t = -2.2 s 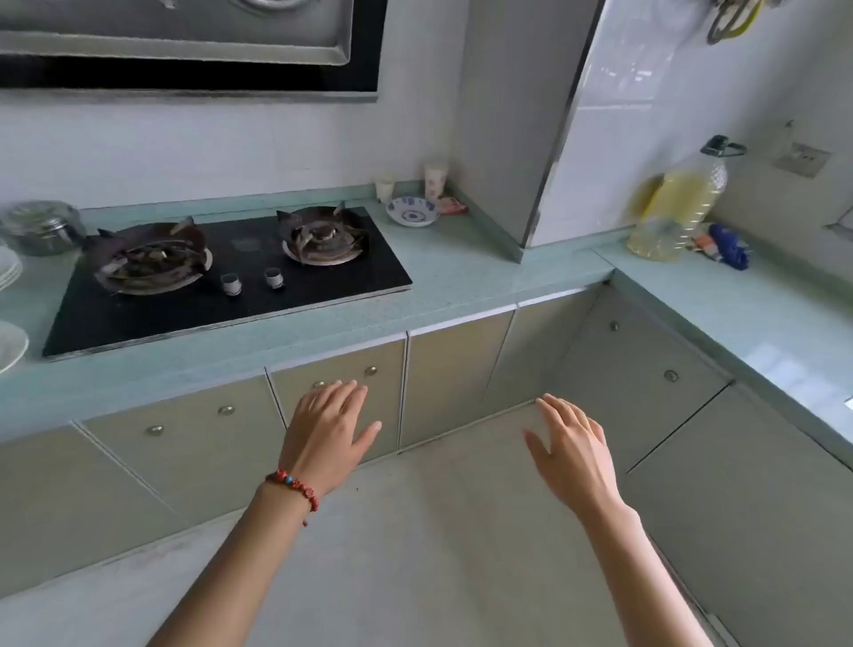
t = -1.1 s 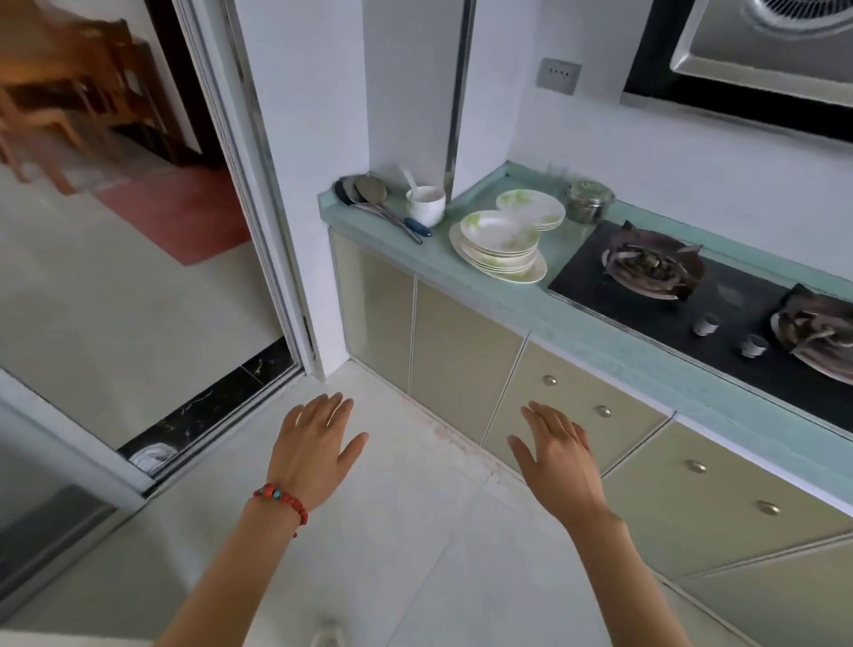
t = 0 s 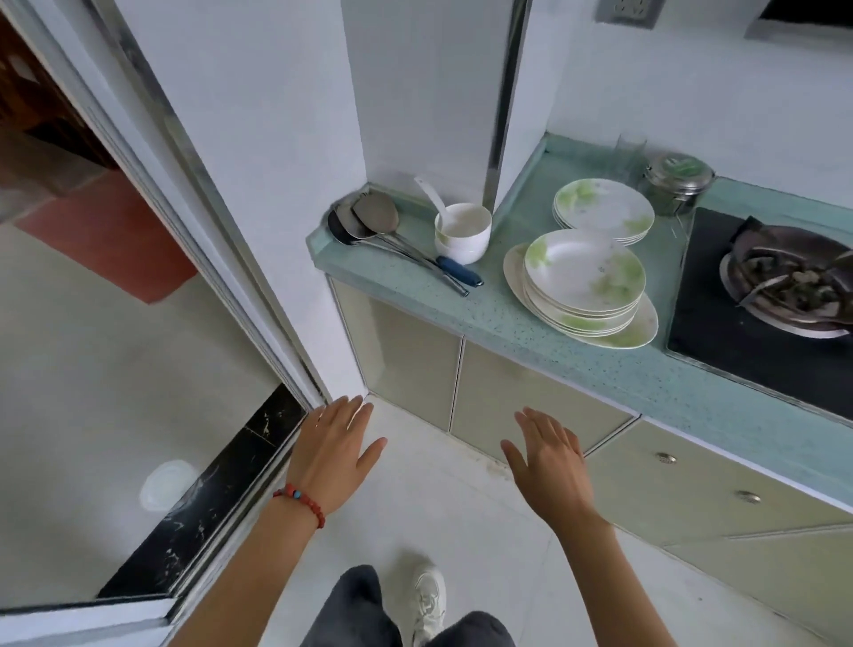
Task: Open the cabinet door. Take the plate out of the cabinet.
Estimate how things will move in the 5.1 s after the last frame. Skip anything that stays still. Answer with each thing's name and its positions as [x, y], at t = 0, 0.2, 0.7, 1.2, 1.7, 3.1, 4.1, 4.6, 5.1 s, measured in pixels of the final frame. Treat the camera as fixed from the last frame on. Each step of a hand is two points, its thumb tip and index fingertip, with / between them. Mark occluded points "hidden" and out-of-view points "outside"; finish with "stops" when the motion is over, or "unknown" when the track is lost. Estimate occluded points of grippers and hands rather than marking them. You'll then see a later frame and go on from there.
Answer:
olive cabinet door: [404, 363] [404, 363] [404, 363] [411, 358] [382, 360] [330, 371] [301, 370] stops
olive cabinet door: [522, 404] [522, 404] [522, 404] [528, 416] [547, 434] [563, 499] [611, 543] stops
left hand: [388, 429]/[366, 409] [415, 389]/[391, 393] [430, 350]/[430, 347] [445, 329]/[451, 319] [418, 361]/[423, 360] [282, 404]/[278, 401] [326, 480]/[336, 445] [397, 449]/[400, 420] [435, 430]/[437, 410]
right hand: [505, 437]/[517, 409] [510, 427]/[524, 406] [483, 367]/[486, 360] [476, 346]/[479, 338] [464, 377]/[465, 381] [516, 538]/[519, 543] [411, 507]/[440, 495] [475, 474]/[494, 460] [483, 449]/[499, 441]

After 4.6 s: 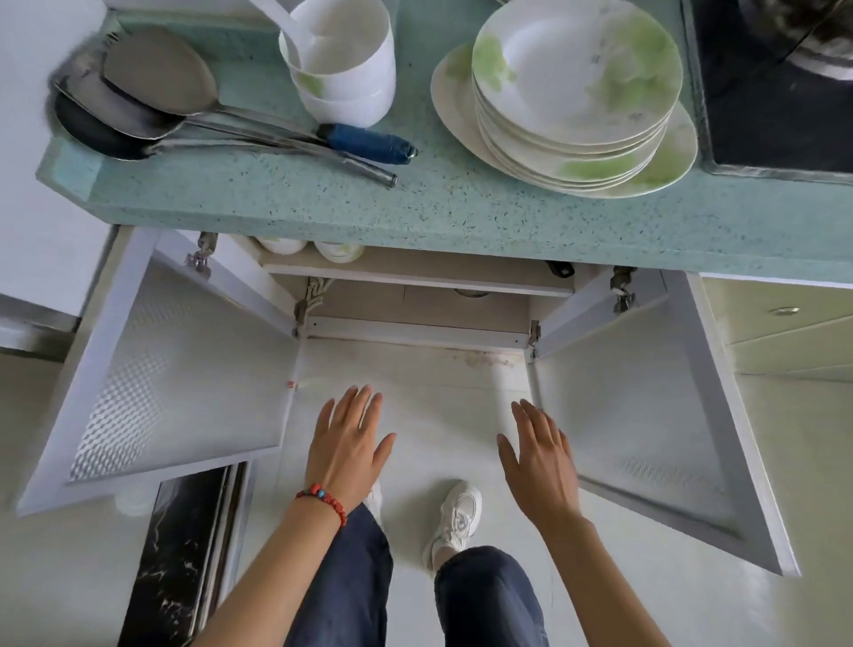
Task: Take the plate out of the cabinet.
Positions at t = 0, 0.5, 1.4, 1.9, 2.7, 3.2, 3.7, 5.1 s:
blue and white floral plate: [472, 292] [472, 292] [472, 292] [467, 283] [444, 306] [404, 357] [373, 398] [342, 572]
left hand: [386, 444]/[372, 404] [412, 371]/[404, 346] [444, 304]/[438, 285] [452, 279]/[446, 267] [425, 303]/[421, 295] [382, 360]/[377, 353] [353, 399]/[348, 390] [308, 532]/[290, 505]
right hand: [502, 433]/[516, 401] [477, 370]/[491, 352] [490, 308]/[499, 296] [494, 284]/[497, 278] [472, 299]/[471, 291] [430, 341]/[426, 333] [409, 375]/[405, 371] [459, 504]/[457, 498]

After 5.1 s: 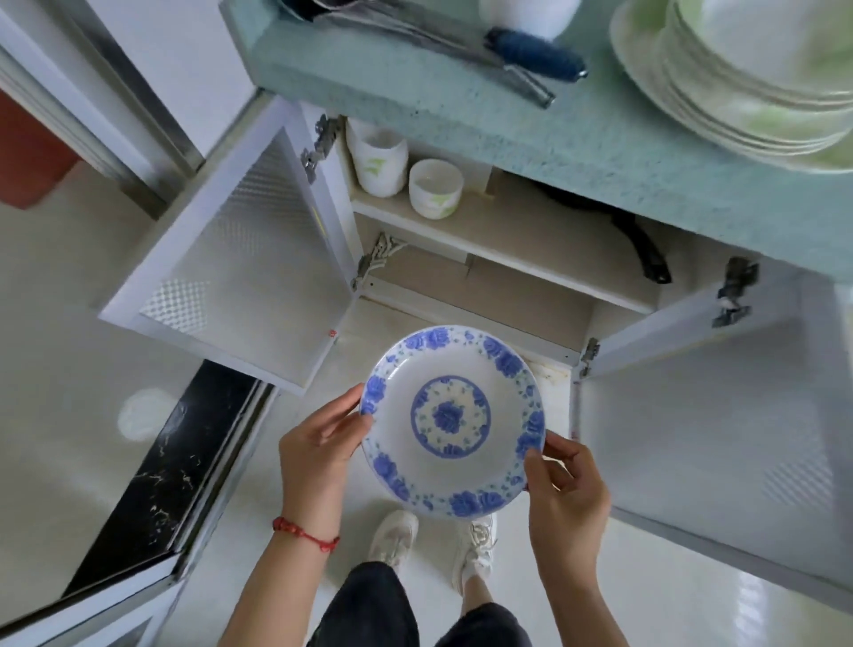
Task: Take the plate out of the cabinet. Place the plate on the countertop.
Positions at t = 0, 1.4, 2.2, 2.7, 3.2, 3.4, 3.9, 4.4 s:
blue and white floral plate: [452, 420] hidden hidden hidden hidden hidden hidden outside
left hand: [379, 415]/[369, 382] outside unknown

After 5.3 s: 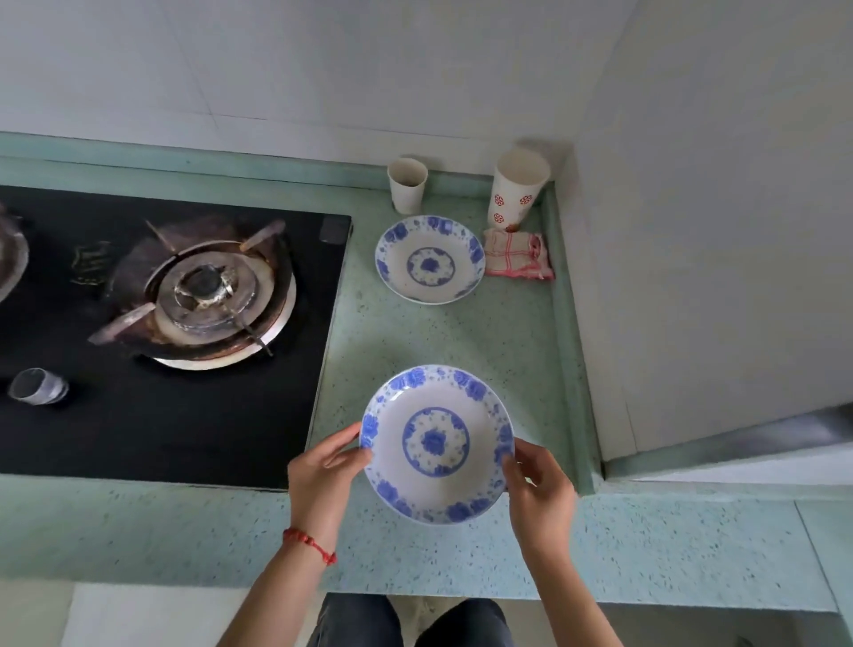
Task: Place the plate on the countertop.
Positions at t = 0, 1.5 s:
blue and white floral plate: [436, 443] [427, 367]
left hand: [373, 452]/[366, 421] [370, 373]/[366, 356]
right hand: [505, 451]/[503, 443] [483, 379]/[482, 369]

